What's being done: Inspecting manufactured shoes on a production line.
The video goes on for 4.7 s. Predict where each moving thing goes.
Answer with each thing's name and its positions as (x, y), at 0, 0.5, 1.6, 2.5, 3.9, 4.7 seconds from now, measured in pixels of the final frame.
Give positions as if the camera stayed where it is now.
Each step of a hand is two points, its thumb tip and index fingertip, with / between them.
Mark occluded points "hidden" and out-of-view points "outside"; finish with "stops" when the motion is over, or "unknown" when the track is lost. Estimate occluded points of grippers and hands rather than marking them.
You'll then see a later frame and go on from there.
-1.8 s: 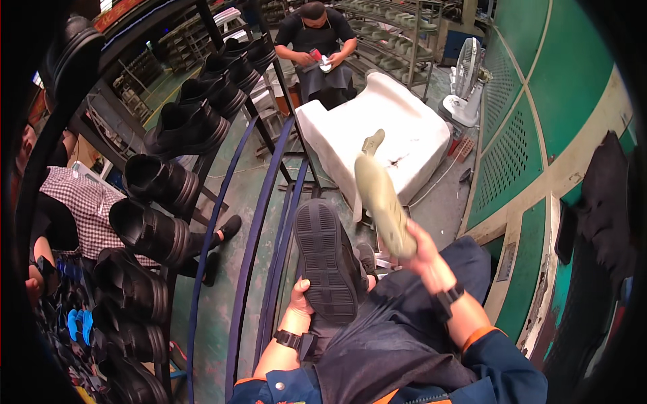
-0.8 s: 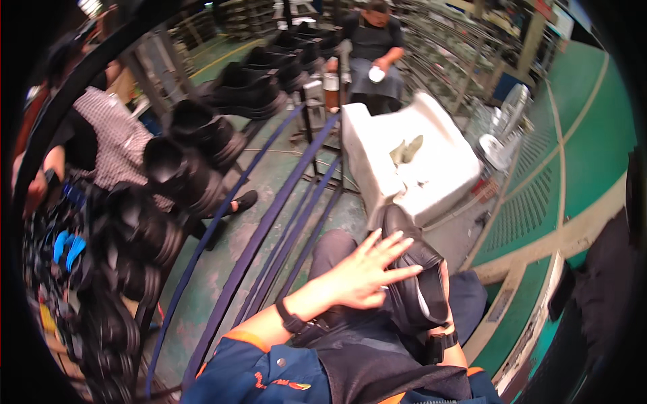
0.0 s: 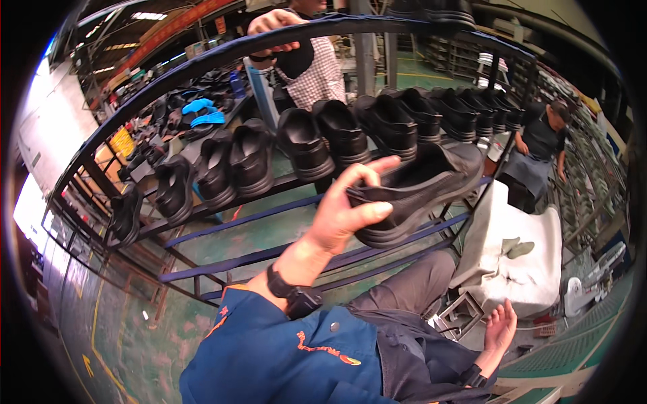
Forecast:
black leather shoe: (417, 192) (199, 152) (151, 196) hidden hidden hidden
left hand: (389, 211)/(375, 194) (164, 179)/(169, 154) (156, 203)/(142, 191) (442, 287)/(451, 273) (440, 264)/(435, 266) (447, 271)/(448, 271)
right hand: (513, 310)/(508, 300) (526, 319)/(523, 310) (506, 314)/(502, 308) (478, 323)/(475, 321) unknown

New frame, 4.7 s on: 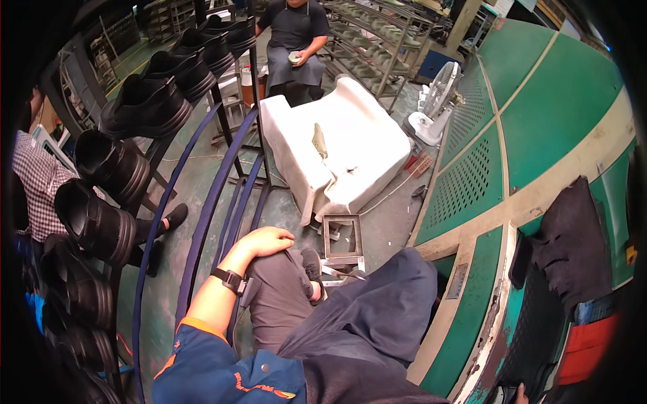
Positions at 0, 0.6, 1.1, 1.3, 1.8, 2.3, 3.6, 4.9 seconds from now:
black leather shoe: hidden (516, 381) (477, 303) (379, 301) (343, 296) (347, 297) (355, 299) (357, 298)
left hand: (290, 244)/(291, 238) (337, 248)/(346, 229) (417, 355)/(445, 282) (350, 293)/(376, 309) (350, 256)/(347, 252) (364, 258)/(373, 267) (363, 253)/(374, 249) (332, 310)/(355, 310)
right hand: (524, 385)/(514, 395) (541, 365)/(545, 358) (554, 275)/(540, 243) (424, 254)/(414, 251) (380, 251)/(374, 252) (390, 252)/(378, 254) (396, 245)/(368, 255) (367, 268)/(358, 267)

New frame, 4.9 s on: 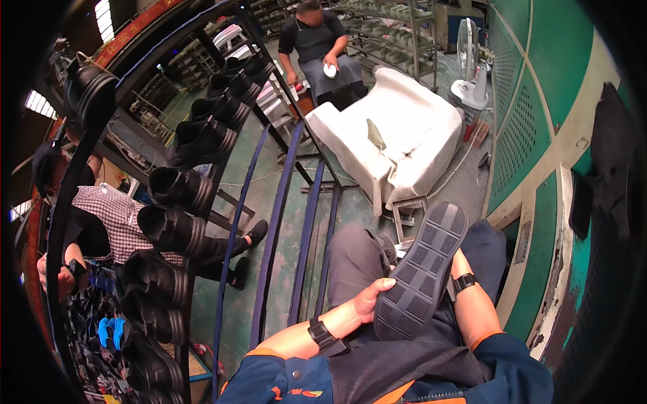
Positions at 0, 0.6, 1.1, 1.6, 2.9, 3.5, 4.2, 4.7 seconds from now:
black leather shoe: (421, 271) (425, 245) (339, 252) (399, 231) hidden hidden outside outside
pale green shoe last: hidden hidden (409, 119) (388, 130) (388, 130) (388, 130) hidden hidden
left hand: (388, 280)/(415, 281) (373, 278)/(401, 230) (313, 294)/(318, 248) (381, 273)/(385, 222) unknown
right hand: (432, 241)/(423, 242) (445, 234)/(428, 235) (412, 158)/(395, 161) (403, 229)/(387, 221) (443, 155)/(428, 151) (435, 157)/(421, 157) (410, 186)/(399, 190) (416, 197)/(406, 200)

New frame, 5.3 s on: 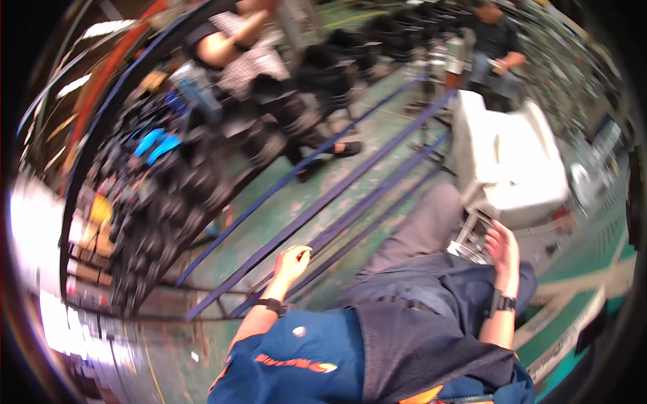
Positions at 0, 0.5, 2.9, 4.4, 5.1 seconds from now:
black leather shoe: hidden hidden hidden (464, 270) (476, 262)
left hand: (304, 254)/(306, 251) (444, 189)/(448, 184) (509, 343)/(570, 308) (496, 231)/(502, 237) (470, 258)/(476, 270)
right hand: (502, 225)/(493, 221) (567, 182)/(558, 180) unknown

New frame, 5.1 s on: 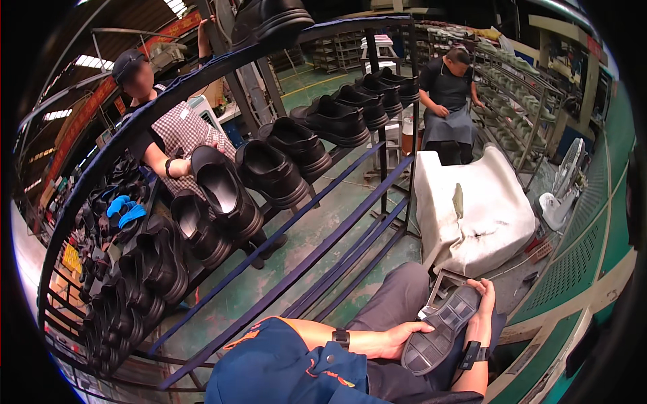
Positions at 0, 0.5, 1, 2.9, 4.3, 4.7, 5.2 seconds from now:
black leather shoe: (442, 328) (449, 334) (476, 327) (413, 282) (449, 316) (448, 317) (447, 322)
left hand: (432, 329)/(441, 337) (433, 338)/(447, 331) (433, 345)/(465, 312) (402, 315)/(403, 275) (415, 342)/(433, 294) (414, 344)/(433, 297) unknown
right hand: (486, 279)/(470, 282) (498, 286)/(481, 283) (487, 300)/(472, 299) (429, 308)/(423, 277) (452, 306)/(445, 297) (455, 306)/(446, 296) (450, 310)/(444, 300)

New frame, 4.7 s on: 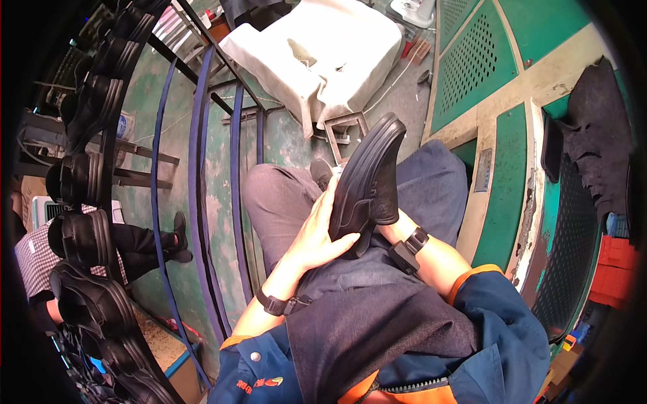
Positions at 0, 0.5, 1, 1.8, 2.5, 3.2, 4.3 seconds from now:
black leather shoe: (368, 182) (370, 182) (371, 186) (324, 187) (308, 198) (306, 204) (337, 204)
right hand: (366, 163)/(348, 158) (364, 169)/(349, 161) (374, 168)/(356, 163) (353, 167)/(332, 176) (328, 193)/(322, 180) (328, 196)/(322, 183) (342, 180)/(344, 141)

